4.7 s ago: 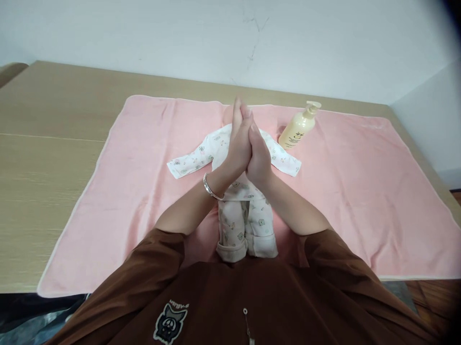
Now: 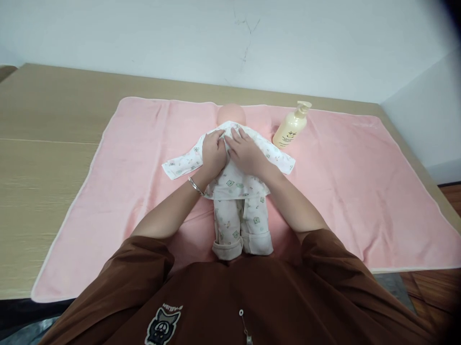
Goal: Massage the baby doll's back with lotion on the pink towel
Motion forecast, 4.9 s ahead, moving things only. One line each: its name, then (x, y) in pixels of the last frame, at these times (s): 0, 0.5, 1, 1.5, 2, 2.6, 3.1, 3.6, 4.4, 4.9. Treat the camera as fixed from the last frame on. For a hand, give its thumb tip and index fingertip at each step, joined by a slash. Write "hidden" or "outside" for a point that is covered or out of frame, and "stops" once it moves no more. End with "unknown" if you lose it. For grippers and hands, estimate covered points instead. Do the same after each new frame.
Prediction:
left hand: (221, 140)/(227, 133) (228, 141)/(228, 134) (233, 146)/(230, 134) (230, 147)/(229, 137) (230, 147)/(230, 139) (228, 142)/(225, 134) (233, 145)/(229, 133) (233, 146)/(227, 134) (232, 146)/(229, 134) (235, 148)/(229, 134)
right hand: (231, 150)/(227, 136) (235, 147)/(231, 132) (240, 145)/(238, 140) (241, 146)/(241, 142) (240, 144)/(241, 144) (237, 145)/(237, 138) (237, 140)/(241, 130) (239, 142)/(240, 130) (239, 142)/(243, 134) (240, 139)/(244, 130)

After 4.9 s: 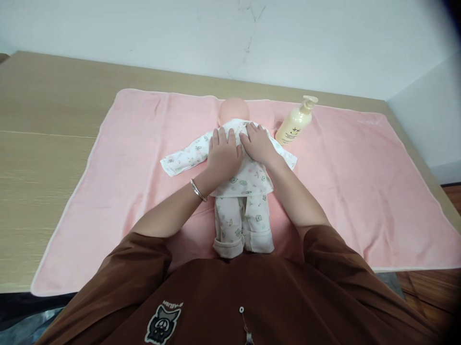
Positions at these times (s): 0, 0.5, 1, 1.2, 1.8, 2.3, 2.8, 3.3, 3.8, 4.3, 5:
left hand: (237, 144)/(231, 129) (230, 137)/(229, 127) (231, 138)/(229, 127) (229, 137)/(228, 129) (233, 139)/(229, 129) (230, 137)/(228, 130) (234, 138)/(229, 127) (233, 142)/(232, 136) (234, 144)/(234, 137) (235, 142)/(232, 129) (229, 136)/(225, 128)
right hand: (242, 134)/(246, 125) (237, 139)/(239, 125) (238, 138)/(241, 128) (238, 144)/(238, 132) (240, 141)/(240, 132) (238, 143)/(242, 130) (238, 137)/(244, 123) (239, 140)/(241, 127) (241, 141)/(240, 127) (243, 140)/(241, 128) (240, 138)/(240, 124)

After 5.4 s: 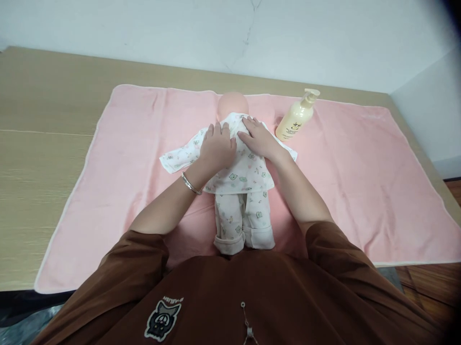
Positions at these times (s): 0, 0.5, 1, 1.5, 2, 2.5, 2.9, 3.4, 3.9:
left hand: (233, 137)/(229, 126) (234, 139)/(231, 126) (232, 135)/(233, 123) (233, 136)/(230, 124) (230, 133)/(227, 126) (207, 114)/(209, 112) (215, 113)/(217, 103) (211, 78)/(233, 88) (268, 84)/(286, 91)
right hand: (239, 133)/(241, 118) (241, 130)/(242, 119) (243, 128)/(238, 123) (242, 128)/(237, 123) (245, 127)/(241, 121) (233, 136)/(227, 120) (236, 134)/(231, 115) (227, 143)/(223, 129) (302, 103)/(304, 80)

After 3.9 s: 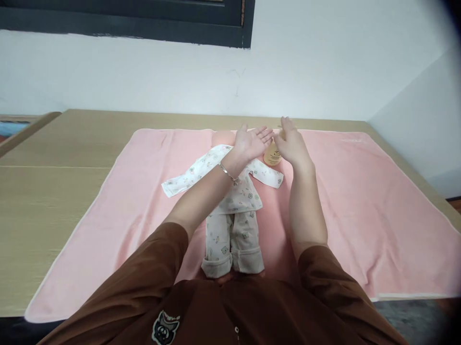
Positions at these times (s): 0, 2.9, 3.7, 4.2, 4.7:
left hand: (249, 124)/(266, 127) (212, 155)/(248, 154) (158, 151)/(217, 133) (201, 152)/(228, 150) (215, 155)/(219, 151)
right hand: (278, 136)/(278, 119) (213, 170)/(201, 137) (207, 188)/(202, 149) (203, 183)/(190, 162) (221, 167)/(216, 156)

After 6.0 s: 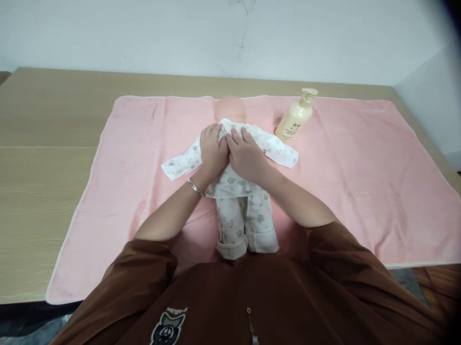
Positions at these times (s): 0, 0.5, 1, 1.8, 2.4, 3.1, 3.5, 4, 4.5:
right hand: (231, 149)/(227, 133) (235, 145)/(236, 132) (237, 144)/(240, 131) (238, 137)/(239, 123) (237, 138)/(240, 127) (234, 141)/(236, 137) (234, 141)/(237, 126) (236, 140)/(239, 129) (235, 135)/(240, 127)

